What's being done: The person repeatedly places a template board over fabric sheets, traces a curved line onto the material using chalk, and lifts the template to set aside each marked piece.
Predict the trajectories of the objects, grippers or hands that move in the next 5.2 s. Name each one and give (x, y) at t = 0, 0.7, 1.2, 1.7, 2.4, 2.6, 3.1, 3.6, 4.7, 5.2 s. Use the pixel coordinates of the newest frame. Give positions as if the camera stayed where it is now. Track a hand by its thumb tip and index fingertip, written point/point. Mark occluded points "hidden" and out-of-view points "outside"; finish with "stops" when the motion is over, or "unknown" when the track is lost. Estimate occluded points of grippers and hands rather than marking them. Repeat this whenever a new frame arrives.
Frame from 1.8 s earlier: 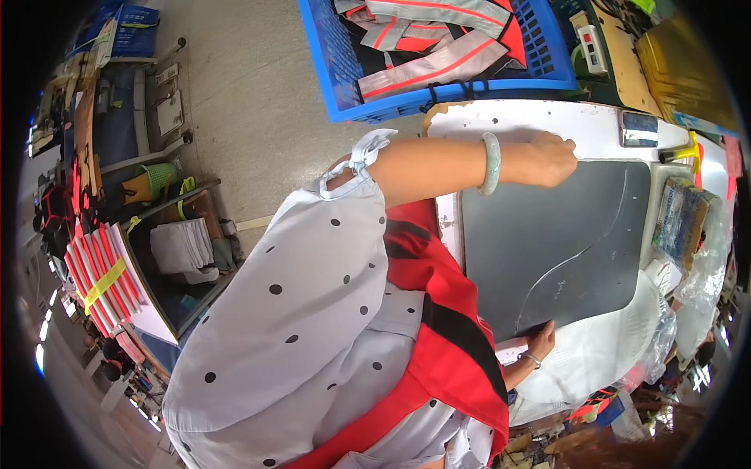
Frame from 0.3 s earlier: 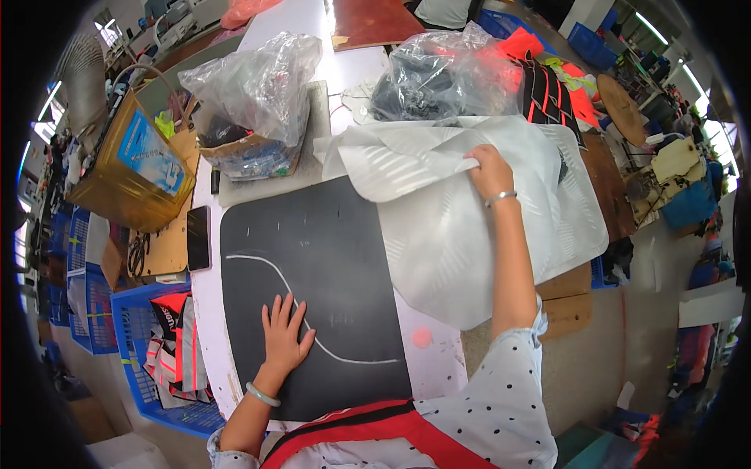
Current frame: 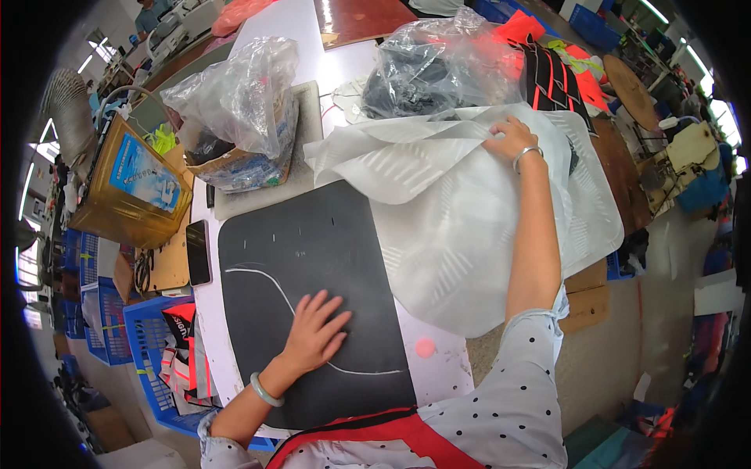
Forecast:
black template board with curved slot: (315, 305) (315, 305) (315, 305) (315, 305) (315, 305) (315, 305) (321, 308) (331, 302) (336, 305) (339, 304)
small plastic packet of black parts: hidden (454, 153) (452, 135) (499, 124) (498, 121) (499, 124) (503, 130) stops
white patterned fabric sheet: (440, 193) (404, 207) (419, 200) (444, 181) (438, 172) (428, 166) (444, 177) stops
left hand: (341, 335)/(347, 314) (412, 230)/(424, 237) (432, 220)/(439, 231) (455, 93)/(455, 109) (395, 121)/(402, 94) (389, 117)/(399, 84) (255, 324)/(246, 303) (264, 344)/(246, 328) (263, 338)/(246, 324) (263, 334)/(248, 319)
right hand: (487, 146)/(498, 129) (430, 237)/(435, 232) (470, 142)/(472, 119) (533, 149)/(523, 115) (501, 134)/(514, 117) (506, 135)/(527, 114) (409, 329)/(409, 313) (407, 301)/(416, 282) (412, 283)/(426, 261) (417, 274)/(431, 253)

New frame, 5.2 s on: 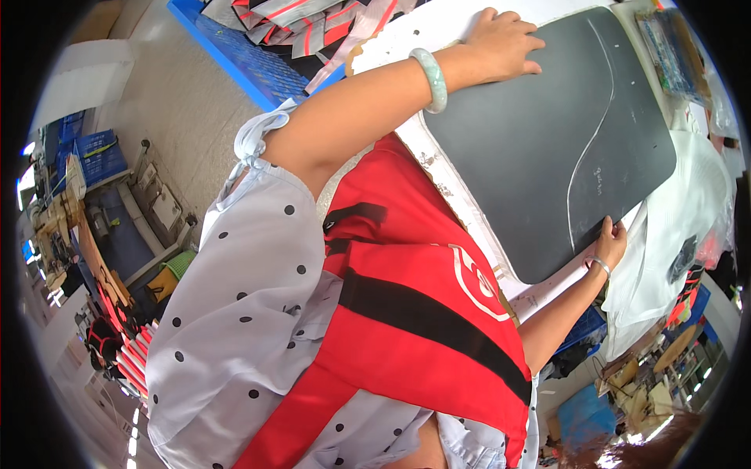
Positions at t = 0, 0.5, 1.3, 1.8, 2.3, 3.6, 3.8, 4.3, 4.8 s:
black template board with curved slot: (557, 141) (565, 139) (549, 148) (537, 143) (561, 140) stops
pink round chalk: (596, 264) (596, 264) (596, 264) (596, 264) (596, 264) (593, 17) (597, 26) (612, 101) (575, 171)
left hand: (540, 72)/(541, 45) (539, 73)/(539, 47) (537, 78)/(535, 35) (527, 71)/(534, 36) (516, 75)/(554, 60) (559, 101)/(569, 78) (559, 101)/(569, 78) (561, 97)/(572, 75) (568, 96)/(576, 71)
right hand: (607, 216)/(616, 220) (609, 218)/(616, 220) (605, 215)/(610, 219) (602, 215)/(608, 219) (577, 259)/(587, 262) (588, 21)/(595, 31) (592, 26)/(599, 35) (615, 103)/(614, 111) (577, 179)/(580, 191)

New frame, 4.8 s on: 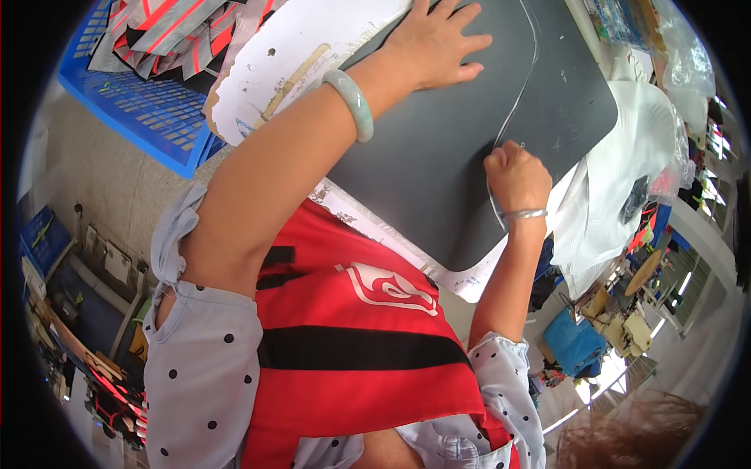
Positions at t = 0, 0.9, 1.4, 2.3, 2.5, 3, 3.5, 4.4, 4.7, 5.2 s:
black template board with curved slot: (475, 111) (475, 111) (477, 96) outside hidden hidden hidden (562, 97) (471, 104) (476, 99)
pink round chalk: (495, 152) (525, 224) stops
white patterned fabric sheet: hidden hidden hidden (531, 148) (531, 148) (468, 114) (469, 96) (599, 201) (608, 181) (608, 181)
left hand: (478, 69)/(487, 36) (473, 41)/(483, 9) (442, 19)/outside unknown
right hand: (500, 155)/(505, 165) (527, 217)/(525, 225) (531, 178)/(543, 177) (417, 216)/(441, 189) (387, 214)/(402, 187) (430, 167)/(435, 163) (512, 129)/(504, 122) (586, 269)/(588, 261) (534, 190)/(536, 186) (538, 174)/(548, 172)

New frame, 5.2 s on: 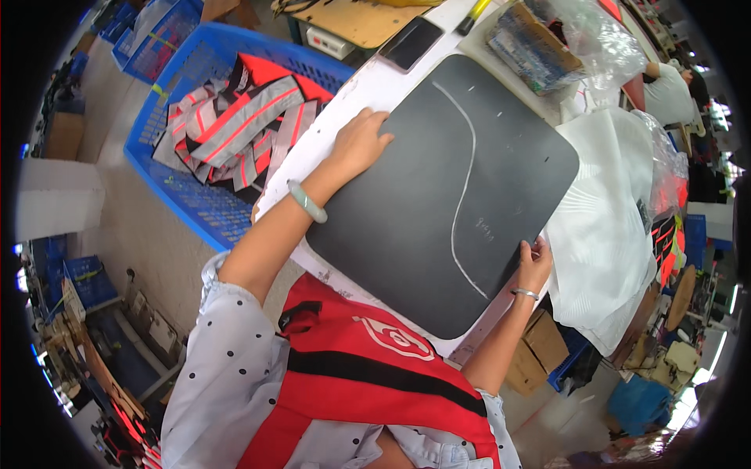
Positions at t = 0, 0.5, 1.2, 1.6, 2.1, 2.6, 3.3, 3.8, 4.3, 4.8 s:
pink round chalk: (515, 289) (515, 289) (515, 289) (515, 289) (515, 289) (515, 289) (526, 299) (484, 140) (441, 80) (458, 98)
left hand: (390, 137)/(385, 116) (396, 134)/(396, 127) (399, 137)/(399, 130) (398, 140)/(392, 129) (388, 139)/(387, 121) (383, 130)/(391, 115) (402, 144)/(417, 127) (423, 164)/(426, 135) stops
right hand: (524, 242)/(536, 238) (536, 239)/(550, 233) (539, 241)/(551, 236) (533, 242)/(545, 236) (523, 242)/(536, 239) (528, 279)/(543, 270) (510, 295)/(524, 294) (491, 143)/(491, 146) (442, 77)/(449, 84) (459, 96)/(468, 101)

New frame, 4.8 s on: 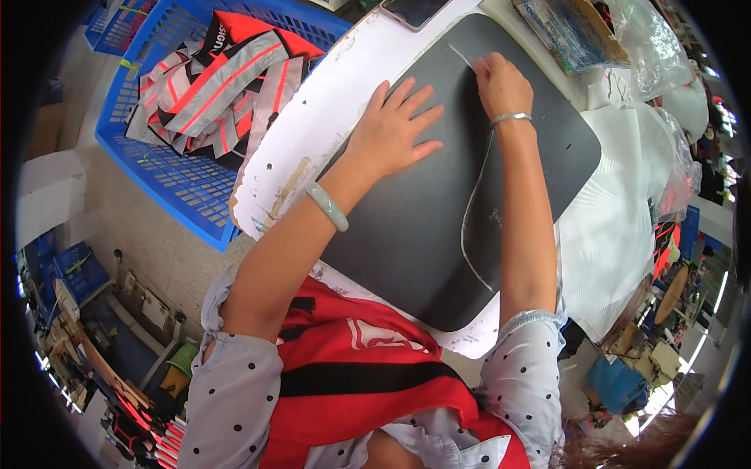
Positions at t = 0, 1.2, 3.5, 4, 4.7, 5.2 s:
black template board with curved slot: (458, 176) (458, 176) hidden (494, 131) (453, 154) (459, 174)
pink round chalk: (479, 66) (496, 284) (523, 286) (523, 286) (523, 286) hidden
white patterned fabric sheet: hidden hidden (427, 205) (602, 212) stops
right hand: (478, 62)/(488, 69) (496, 283)/(503, 286) (464, 210)/(463, 209) (613, 275)/(612, 268) (549, 268)/(551, 259) (532, 242)/(542, 236)

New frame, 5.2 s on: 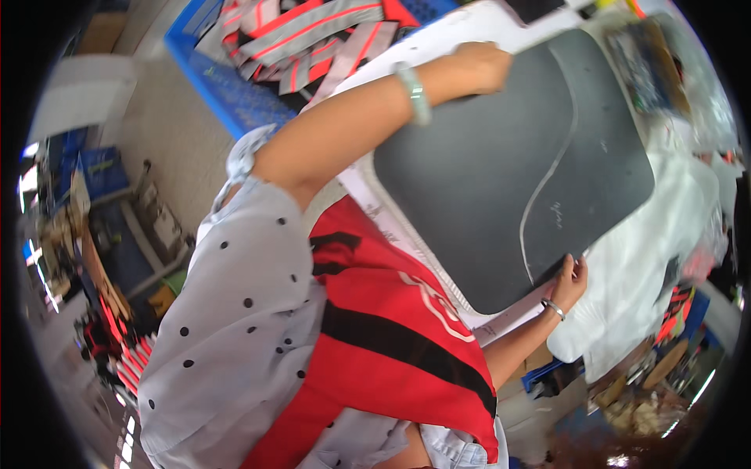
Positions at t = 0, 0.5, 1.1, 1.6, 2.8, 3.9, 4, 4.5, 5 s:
black template board with curved slot: (522, 170) (528, 175) (532, 178) (530, 177) (527, 169) (508, 178) stops
pink round chalk: hidden hidden hidden hidden hidden (555, 291) (554, 290) (568, 283) (561, 51)
left hand: (498, 90)/(498, 66) (498, 85)/(500, 78) (496, 85)/(501, 80) (492, 87)/(499, 80) (487, 93)/(494, 64) (489, 80)/(500, 54) (491, 82)/(503, 56) (507, 102)/(520, 85) (515, 118)/(529, 93)
right hand: (569, 257)/(577, 255) (570, 258)/(581, 257) (572, 259)/(583, 259) (572, 260)/(582, 261) (556, 260)/(570, 259) (546, 292)/(563, 288) (547, 291)/(562, 288) (564, 275)/(565, 275) (559, 51)/(561, 58)

